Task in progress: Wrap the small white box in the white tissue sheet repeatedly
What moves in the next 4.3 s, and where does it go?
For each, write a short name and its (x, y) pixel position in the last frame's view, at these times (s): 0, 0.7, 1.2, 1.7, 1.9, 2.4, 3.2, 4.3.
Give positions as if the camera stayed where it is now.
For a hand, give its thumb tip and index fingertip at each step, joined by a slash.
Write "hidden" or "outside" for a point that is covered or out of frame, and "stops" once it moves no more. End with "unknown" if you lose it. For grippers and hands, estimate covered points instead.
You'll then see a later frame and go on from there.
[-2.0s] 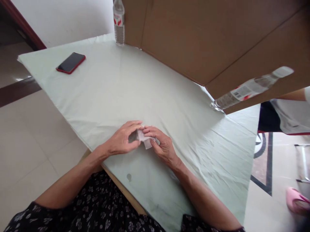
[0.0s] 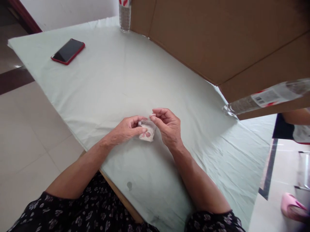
small white box with red logo: (147, 132) (145, 128) (145, 127) (146, 127) (146, 125) (146, 124) (153, 120) (148, 123)
white tissue sheet: (147, 130) (144, 128) (144, 127) (145, 127) (145, 126) (145, 124) (151, 120) (147, 123)
left hand: (148, 129)/(151, 121) (147, 120)/(147, 121) (146, 120)/(146, 120) (145, 120)/(144, 116) (144, 120)/(144, 113) (141, 122)/(141, 111) (138, 122)/(138, 110) (125, 114)/(121, 102)
right hand: (151, 116)/(152, 111) (149, 124)/(144, 122) (149, 131)/(153, 107) (145, 133)/(147, 109) (146, 132)/(148, 109) (142, 133)/(147, 110) (152, 126)/(158, 106) (145, 132)/(153, 109)

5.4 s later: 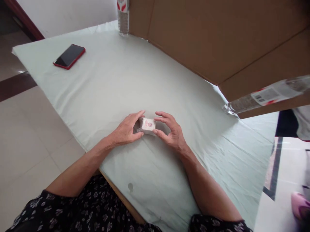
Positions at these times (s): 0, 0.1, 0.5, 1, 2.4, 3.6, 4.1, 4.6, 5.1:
white tissue sheet: (147, 126) (147, 126) (147, 126) (147, 126) (150, 123) (152, 123) (155, 115) (155, 113) (149, 113)
left hand: (142, 133)/(146, 111) (141, 132)/(147, 111) (141, 131)/(148, 111) (141, 131)/(147, 111) (146, 133)/(146, 108) (146, 124)/(150, 112) (142, 117)/(144, 108) (134, 115)/(131, 119) (126, 112)/(128, 108)
right hand: (153, 130)/(153, 119) (151, 130)/(151, 121) (152, 120)/(150, 122) (149, 124)/(147, 123) (158, 117)/(156, 115) (158, 112)/(162, 113) (165, 107)/(163, 113) (166, 108)/(165, 112) (176, 109)/(179, 104)

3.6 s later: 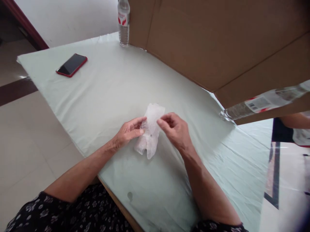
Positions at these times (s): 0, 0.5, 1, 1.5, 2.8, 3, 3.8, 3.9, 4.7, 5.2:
small white box with red logo: (147, 138) (147, 138) (147, 138) (147, 138) (147, 138) (156, 132) (184, 139) stops
white tissue sheet: (151, 130) (154, 122) (153, 119) (148, 120) (145, 133) stops
left hand: (145, 131)/(149, 119) (141, 124)/(143, 115) (133, 121)/(131, 125) (126, 119)/(128, 115) (142, 148)/(143, 119) (141, 149)/(143, 120) (138, 144)/(141, 120) (138, 144)/(140, 120) (133, 153)/(134, 130) (132, 148)/(135, 137)
right hand: (156, 119)/(161, 120) (163, 114)/(162, 120) (164, 115)/(164, 119) (174, 116)/(177, 111) (148, 139)/(148, 122) (158, 135)/(158, 122) (147, 154)/(150, 131) (147, 156)/(151, 131) (148, 159)/(151, 132) (180, 141)/(182, 129)

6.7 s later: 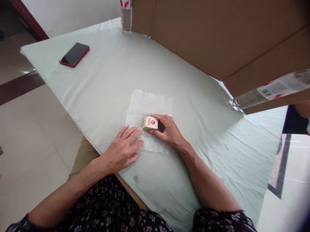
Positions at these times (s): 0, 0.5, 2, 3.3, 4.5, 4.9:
small white box with red logo: (151, 123) (152, 123) (151, 126) (144, 125) stops
white tissue sheet: (149, 121) (150, 114) (150, 115) (148, 113) (150, 112) (153, 111)
left hand: (136, 150)/(142, 144) (144, 128)/(146, 131) (148, 122)/(144, 124) (135, 122)/(132, 120) (140, 121)/(138, 120) (144, 120)/(141, 120)
right hand: (149, 129)/(148, 115) (159, 137)/(157, 117) (162, 120)/(162, 121) (150, 129)/(145, 125) stops

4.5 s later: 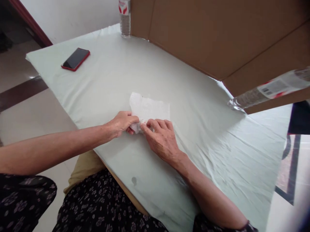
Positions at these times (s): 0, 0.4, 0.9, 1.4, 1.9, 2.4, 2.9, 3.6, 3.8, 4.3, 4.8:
small white box with red logo: (144, 127) (144, 127) (147, 128) (149, 128) (150, 129) (152, 129) (151, 129) (148, 128) (149, 129) (149, 127) (149, 125)
white tissue sheet: (149, 113) (152, 112) (155, 113) (154, 115) (156, 118) (155, 117) (153, 115) (147, 115) stops
left hand: (139, 122)/(137, 121) (142, 120)/(139, 120) (145, 122)/(145, 123) (144, 125)/(147, 126) (144, 126)/(149, 126) (147, 127)/(147, 128) (147, 129)/(148, 127) (149, 131)/(149, 116) (148, 129)/(149, 115) (146, 128)/(153, 119) (146, 129)/(151, 125)
right hand: (149, 129)/(143, 127) (150, 130)/(143, 127) (151, 131)/(146, 132) (159, 129)/(154, 129) (166, 133)/(174, 124) (158, 125)/(170, 113) (157, 123)/(167, 109) (156, 132)/(151, 112) (158, 131)/(151, 111) (155, 118)/(151, 115) (152, 103)/(155, 100)

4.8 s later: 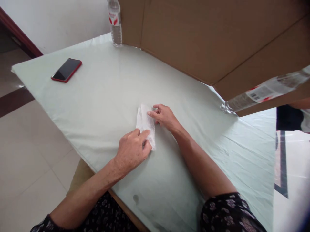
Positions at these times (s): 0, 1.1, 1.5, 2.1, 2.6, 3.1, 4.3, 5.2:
small white box with red logo: (146, 136) (145, 139) (146, 143) (146, 147) (145, 139) (144, 135) (143, 134) (144, 130)
white tissue sheet: (146, 125) (147, 135) (148, 146) (146, 147) (145, 135) (144, 130) (143, 133) (144, 130)
left hand: (144, 140)/(148, 135) (142, 138)/(139, 130) (143, 141)/(145, 132) (141, 144)/(147, 134) (143, 130)/(140, 134) (144, 135)/(140, 116) (142, 128)/(142, 124) (138, 124)/(140, 120)
right hand: (148, 112)/(150, 109) (149, 131)/(147, 134) (150, 147)/(142, 144) (150, 151)/(141, 143) (144, 145)/(146, 121) (146, 138)/(149, 118) (145, 126)/(143, 127) (144, 137)/(143, 115)

